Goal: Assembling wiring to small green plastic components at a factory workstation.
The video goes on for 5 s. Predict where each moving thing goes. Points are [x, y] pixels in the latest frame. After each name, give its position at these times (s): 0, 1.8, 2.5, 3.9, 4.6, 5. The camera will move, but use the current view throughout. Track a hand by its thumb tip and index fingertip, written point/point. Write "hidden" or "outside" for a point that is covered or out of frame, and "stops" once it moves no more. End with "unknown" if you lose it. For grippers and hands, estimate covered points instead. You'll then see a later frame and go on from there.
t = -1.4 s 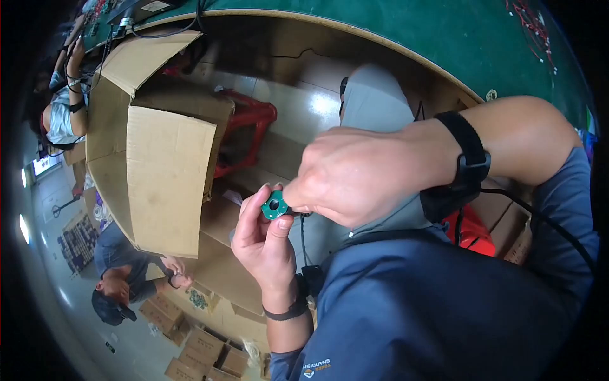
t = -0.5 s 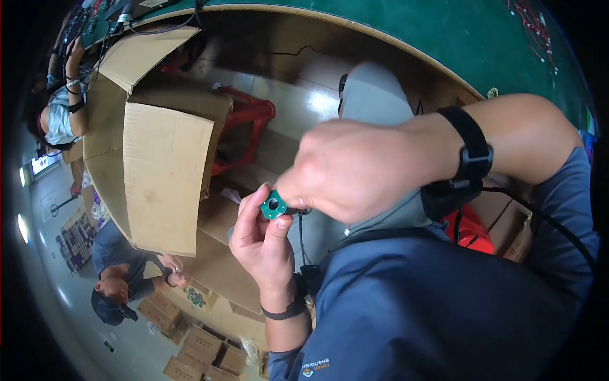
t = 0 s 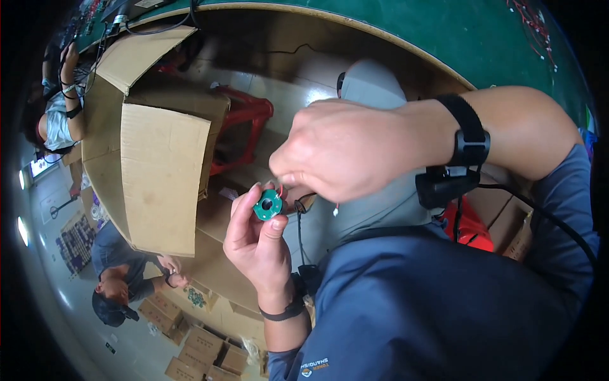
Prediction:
small round green component: [267, 205] [276, 212] [294, 224] [271, 223] [273, 217] [274, 219]
red and black wire with white connector: [284, 190] [296, 199] [312, 215] [289, 212] [292, 209] [295, 211]
left hand: [285, 214]/[256, 183] [292, 225]/[262, 192] [312, 236]/[278, 202] [290, 233]/[255, 205] stops
right hand: [298, 180]/[310, 177] [310, 185]/[326, 187] [331, 204]/[345, 203] [291, 209]/[303, 202] [305, 216]/[315, 213] [304, 204]/[319, 202]

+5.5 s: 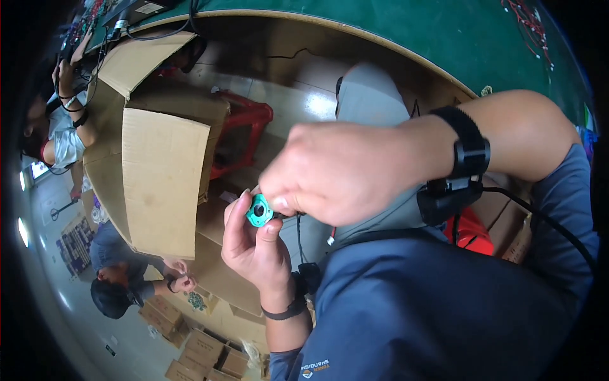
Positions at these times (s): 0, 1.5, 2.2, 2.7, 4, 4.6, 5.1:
small round green component: [260, 211] [253, 203] [250, 205] [251, 201] [248, 194] [137, 189] hidden
red and black wire with white connector: [332, 234] [311, 208] [305, 213] [311, 202] [263, 172] [306, 183] hidden
left hand: [277, 216]/[245, 190] [272, 212]/[238, 187] [270, 212]/[236, 187] [268, 207]/[237, 184] [265, 203]/[236, 176] [139, 189]/[121, 176] [120, 150]/[104, 150]
right hand: [290, 193]/[298, 189] [280, 180]/[296, 179] [294, 188]/[299, 185] [280, 174]/[296, 177] [280, 162]/[287, 155] [288, 163]/[300, 159] [286, 151]/[290, 145]

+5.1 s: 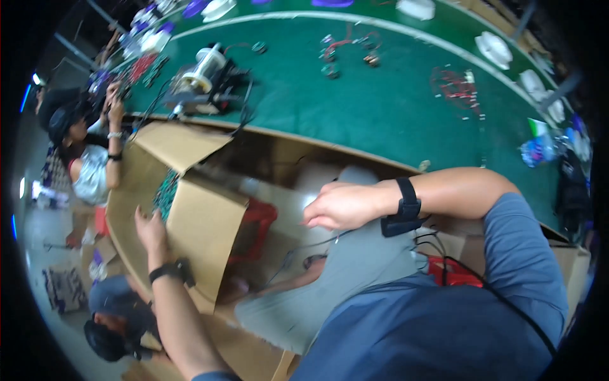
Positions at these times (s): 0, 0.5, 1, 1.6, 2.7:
left hand: [156, 211]/[138, 206] [165, 201]/[154, 196] [172, 195]/[162, 192] [172, 191]/[163, 189] [162, 211]/[158, 212]
right hand: [315, 226]/[315, 224] [458, 99]/[461, 85] [446, 106]/[447, 127] [445, 103]/[447, 121] [348, 254]/[343, 279]

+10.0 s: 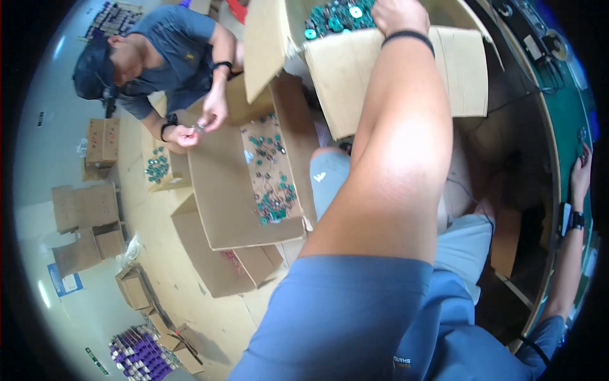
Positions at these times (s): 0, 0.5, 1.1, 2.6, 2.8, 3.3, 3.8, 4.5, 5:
small round green component: hidden hidden hidden [494, 220] [494, 218] [498, 213] [489, 206] stops
red and black wire with white connector: hidden hidden [531, 182] [507, 223] [504, 220] [514, 220] [511, 220] stops
right hand: [582, 156]/[585, 143] [535, 216]/[541, 203] [520, 225]/[528, 207] [510, 228]/[510, 220] [509, 223]/[507, 220] [519, 224]/[520, 221] [516, 219]/[516, 218] [514, 213]/[514, 214] [513, 222]/[512, 221]

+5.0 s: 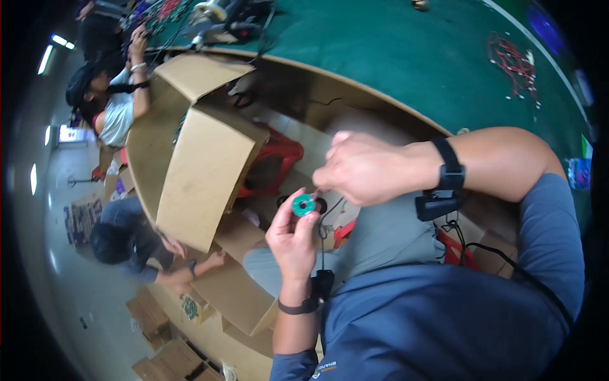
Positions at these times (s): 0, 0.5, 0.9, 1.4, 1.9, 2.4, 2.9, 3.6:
small round green component: [304, 205] [287, 213] [291, 208] [309, 204] [312, 204] [303, 204] [315, 204] [322, 205]
left hand: [313, 210]/[301, 189] [295, 221]/[288, 199] [300, 212]/[292, 194] [320, 212]/[308, 193] [319, 212]/[307, 193] [311, 210]/[302, 193] [323, 212]/[315, 195] [329, 214]/[320, 195]
right hand: [340, 192]/[338, 192] [325, 201]/[328, 197] [327, 197]/[329, 192] [331, 191]/[335, 192] [344, 201]/[342, 202] [344, 201]/[342, 200] [345, 180]/[342, 180] [351, 202]/[349, 201]

